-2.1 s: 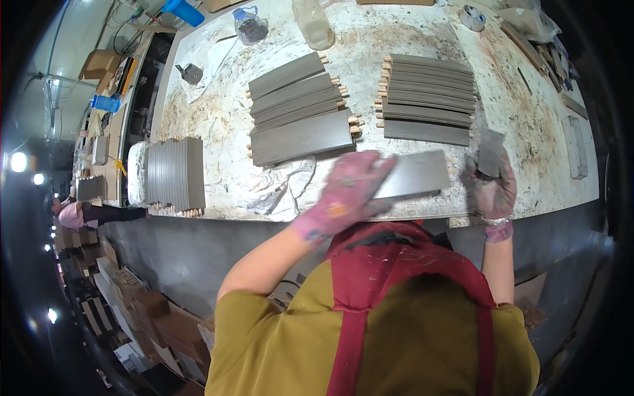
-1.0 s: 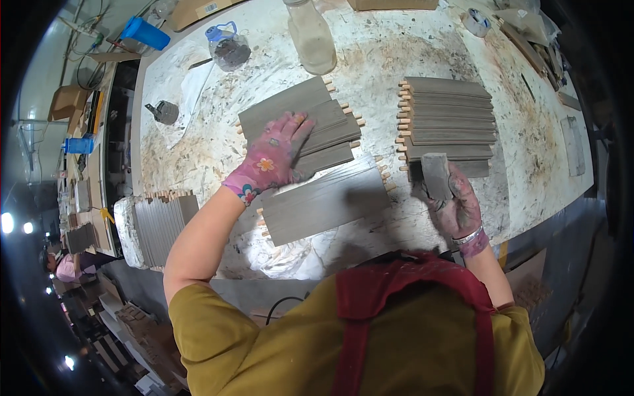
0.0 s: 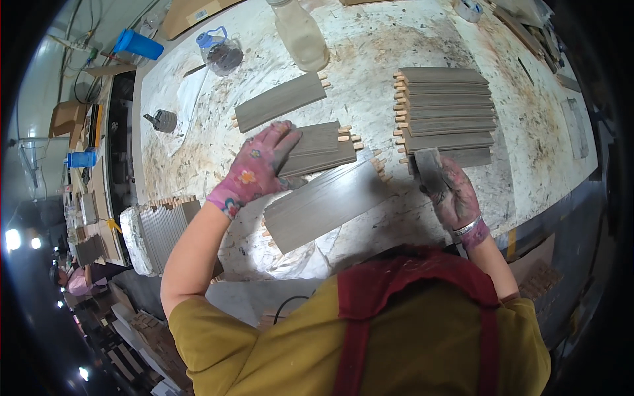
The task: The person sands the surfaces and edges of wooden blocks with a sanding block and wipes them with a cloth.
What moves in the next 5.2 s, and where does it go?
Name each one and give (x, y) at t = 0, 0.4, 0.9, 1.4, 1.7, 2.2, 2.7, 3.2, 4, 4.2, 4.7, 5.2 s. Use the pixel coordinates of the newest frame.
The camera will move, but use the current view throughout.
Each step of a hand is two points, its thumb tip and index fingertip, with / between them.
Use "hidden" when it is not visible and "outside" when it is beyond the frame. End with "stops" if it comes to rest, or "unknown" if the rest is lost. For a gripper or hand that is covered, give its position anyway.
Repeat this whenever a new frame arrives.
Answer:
grey sanding block: (429, 170) (431, 169) (430, 171) (437, 176) (456, 171) (507, 144) (503, 160) (498, 171) (485, 188) (429, 217) (462, 154) (477, 164)
white wiping cloth: (295, 257) (295, 257) (295, 257) (295, 257) (295, 257) (295, 257) (295, 257) (295, 257) (295, 257) (295, 257) (295, 257) (256, 247)
grey wooden board with dowels: (280, 101) (280, 101) (287, 96) (298, 127) (314, 139) (294, 149) stops
grey wooden board with dowels: (454, 157) (454, 157) (454, 157) (454, 157) (454, 157) (454, 157) (471, 178) (473, 193) (443, 196) (460, 181) (449, 197) (456, 197)
bunch of grey wooden boards: (310, 149) (304, 143) (312, 163) stops
left hand: (292, 179)/(298, 132) (297, 174)/(296, 124) (282, 118)/(267, 75) (294, 158)/(273, 114) (305, 181)/(295, 122) (440, 206)/(416, 162) (453, 213)/(449, 177) (450, 218)/(459, 188) (468, 220)/(478, 200) (472, 231)/(475, 210) (475, 218)/(481, 194) (305, 260)/(293, 249)
right hand: (449, 172)/(430, 158) (449, 170)/(432, 157) (448, 172)/(432, 159) (453, 178)/(438, 164) (475, 172)/(456, 159) (517, 155)/(510, 140) (514, 163)/(503, 152) (502, 178)/(500, 164) (488, 200)/(485, 177) (442, 224)/(426, 215) (468, 166)/(460, 144) (478, 172)/(472, 152)

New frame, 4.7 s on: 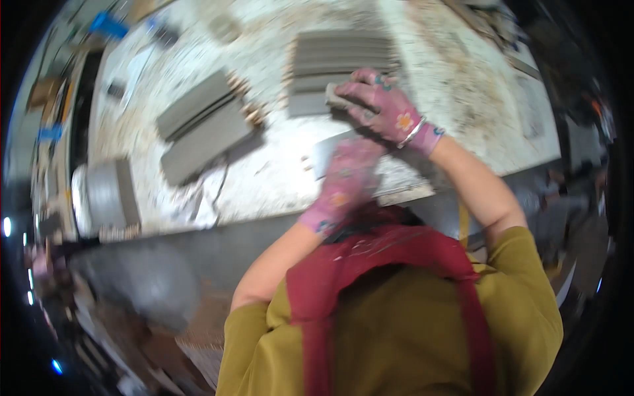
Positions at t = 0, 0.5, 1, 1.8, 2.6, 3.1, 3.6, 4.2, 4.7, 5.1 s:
grey sanding block: (342, 99) (373, 117) (372, 101) (409, 110) (427, 143) (441, 144) (446, 135) (427, 143) (430, 157) (414, 156)
white wiping cloth: (193, 205) (173, 204) (161, 203) (348, 149) (377, 161) (408, 125) (314, 46) (301, 58) stops
grey wooden board with dowels: (342, 150) (348, 150) (348, 150) (348, 150) (348, 150) (348, 150) (348, 150) (353, 132) (377, 156) (377, 156)
left hand: (377, 174)/(379, 147) (199, 207)/(189, 195) (155, 209)/(148, 203) (333, 160)/(331, 131) (384, 157)/(401, 135) (402, 125)/(401, 100) (358, 92)/(355, 47) (325, 152)/(340, 114) (360, 179)/(371, 150) (361, 177)/(376, 151)
right hand: (352, 111)/(338, 89) (372, 123)/(371, 107) (377, 111)/(371, 101) (424, 113)/(413, 103) (435, 145)/(429, 136) (452, 152)/(446, 140) (458, 143)/(452, 130) (434, 145)/(430, 135) (442, 161)/(436, 150) (408, 167)/(416, 150)

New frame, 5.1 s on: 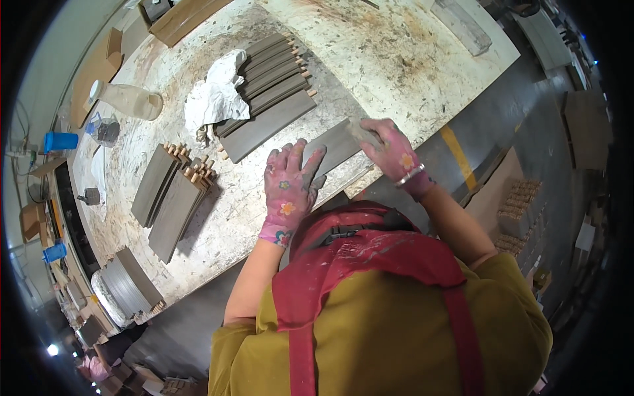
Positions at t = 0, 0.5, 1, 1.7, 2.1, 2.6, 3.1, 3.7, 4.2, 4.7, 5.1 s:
grey sanding block: (363, 134) (326, 138) (267, 129) (381, 131) (348, 111) (319, 118) (334, 110) (346, 112) (359, 115) (374, 94) (350, 110)
white wiping cloth: (215, 97) (215, 97) (215, 97) (215, 97) (231, 67) (216, 80) (275, 181) (358, 139) (354, 55) stops
grey wooden board with dowels: (325, 151) (304, 167) (296, 171) (314, 156) (314, 156) (314, 156) (314, 156) (314, 156) (314, 156) (267, 171) (147, 189)
left hand: (320, 178)/(321, 149) (354, 186)/(353, 157) (355, 179)/(347, 153) (280, 167)/(283, 155) (243, 82)/(229, 57) (203, 95)/(199, 79) (283, 198)/(280, 173) (349, 135)/(365, 119) (273, 135)/(268, 122) (268, 212)/(242, 171) (150, 221)/(129, 195)
right hand: (361, 147)/(362, 126) (333, 151)/(320, 128) (284, 141)/(267, 134) (390, 140)/(378, 129) (354, 109)/(350, 93) (325, 115)/(318, 110) (345, 109)/(339, 101) (276, 187)/(280, 175) (367, 124)/(346, 108) (378, 109)/(373, 87) (368, 108)/(352, 100)

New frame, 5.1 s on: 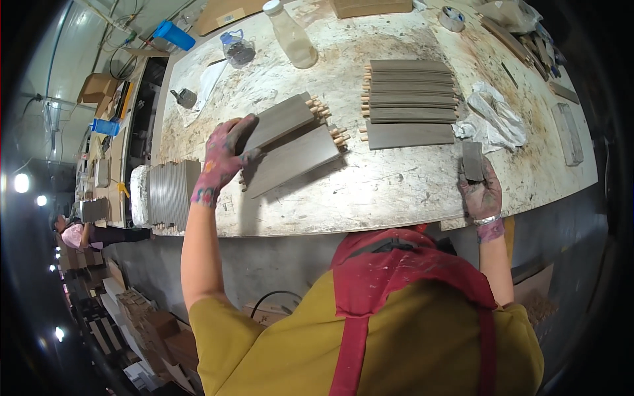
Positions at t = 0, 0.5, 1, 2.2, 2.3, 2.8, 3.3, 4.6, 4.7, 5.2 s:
grey sanding block: (473, 161) (465, 166) (459, 164) (477, 176) (481, 182) (467, 175) (456, 188) (454, 185) (471, 167) (481, 154)
grey wooden board with dowels: (410, 136) (410, 136) (410, 136) (410, 136) (410, 136) (410, 136) (412, 140) (430, 162) (430, 163) (419, 167)
left hand: (255, 152)/(248, 117) (264, 147)/(266, 112) (253, 120)/(256, 116) (310, 193)/(315, 172) (335, 203)/(345, 181) (375, 161)/(371, 129) (387, 167)/(380, 129) (413, 181)/(417, 150) (411, 183)/(415, 153) (443, 214)/(454, 184)
right hand: (487, 168)/(477, 154) (480, 172)/(471, 157) (472, 169)/(464, 153) (485, 181)/(479, 167) (487, 186)/(483, 173) (477, 180)/(471, 167) (461, 189)/(455, 178) (448, 190)/(452, 182) (463, 186)/(464, 180) (481, 165)/(485, 145)

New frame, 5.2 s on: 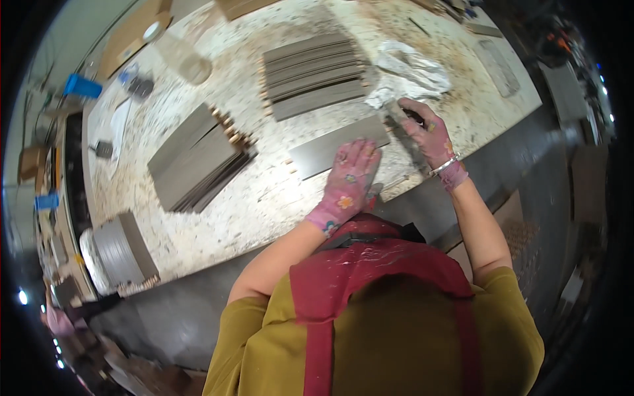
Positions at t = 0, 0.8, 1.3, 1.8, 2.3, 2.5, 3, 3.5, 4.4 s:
grey sanding block: (398, 112) (361, 101) (406, 110) (398, 138) (408, 157) (360, 137) (306, 123) (343, 132) (349, 183)
grey wooden board with dowels: (337, 147) (338, 145) (351, 170) (356, 162) (346, 156) (328, 164) (320, 165) (328, 162) (335, 165)
left hand: (378, 185)/(379, 152) (330, 165)/(314, 131) (320, 198)/(332, 172) (345, 190)/(353, 159) (342, 181)/(344, 149) (363, 188)/(365, 163) (372, 199)/(365, 162) (326, 191)/(310, 152) (313, 160)/(324, 147)
right hand: (401, 123)/(400, 102) (367, 103)/(362, 89) (415, 112)/(409, 103) (402, 141)/(402, 127) (411, 165)/(411, 147) (367, 150)/(361, 127) (312, 134)/(301, 121) (349, 136)/(347, 122) (353, 189)/(343, 185)

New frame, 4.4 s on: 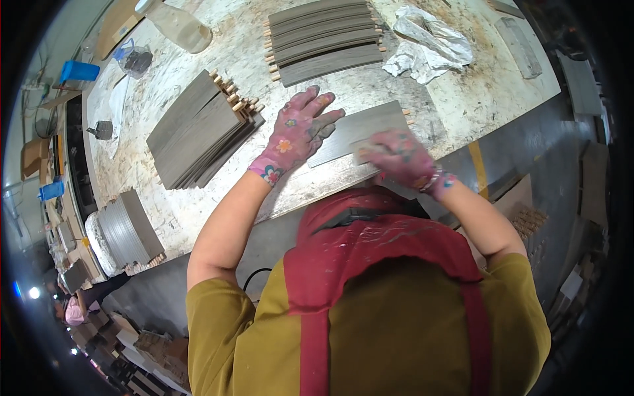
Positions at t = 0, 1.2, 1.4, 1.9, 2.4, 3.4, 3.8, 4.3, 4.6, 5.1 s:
grey sanding block: (369, 153) (353, 105) (415, 80) (309, 118) (291, 102) (403, 112) (408, 154) (395, 97) (330, 68) (394, 101)
grey wooden board with dowels: (355, 133) (333, 145) (336, 134) (324, 149) (301, 122) (343, 138) (340, 130) (302, 138) (307, 141) (192, 98)
left hand: (330, 127)/(342, 113) (315, 169)/(316, 152) (306, 166)/(308, 147) (303, 152)/(302, 140) (302, 126)/(289, 107) (330, 162)/(316, 132) (346, 149)/(341, 108) (260, 121)/(325, 120) (279, 138)/(314, 114) (193, 116)/(186, 85)
right hand: (373, 160)/(362, 155) (363, 120)/(349, 107) (416, 89)/(414, 72) (323, 136)/(310, 108) (317, 125)/(299, 103) (405, 118)/(408, 99) (409, 164)/(411, 141) (397, 116)/(399, 82) (345, 98)/(335, 58) (398, 112)/(398, 88)

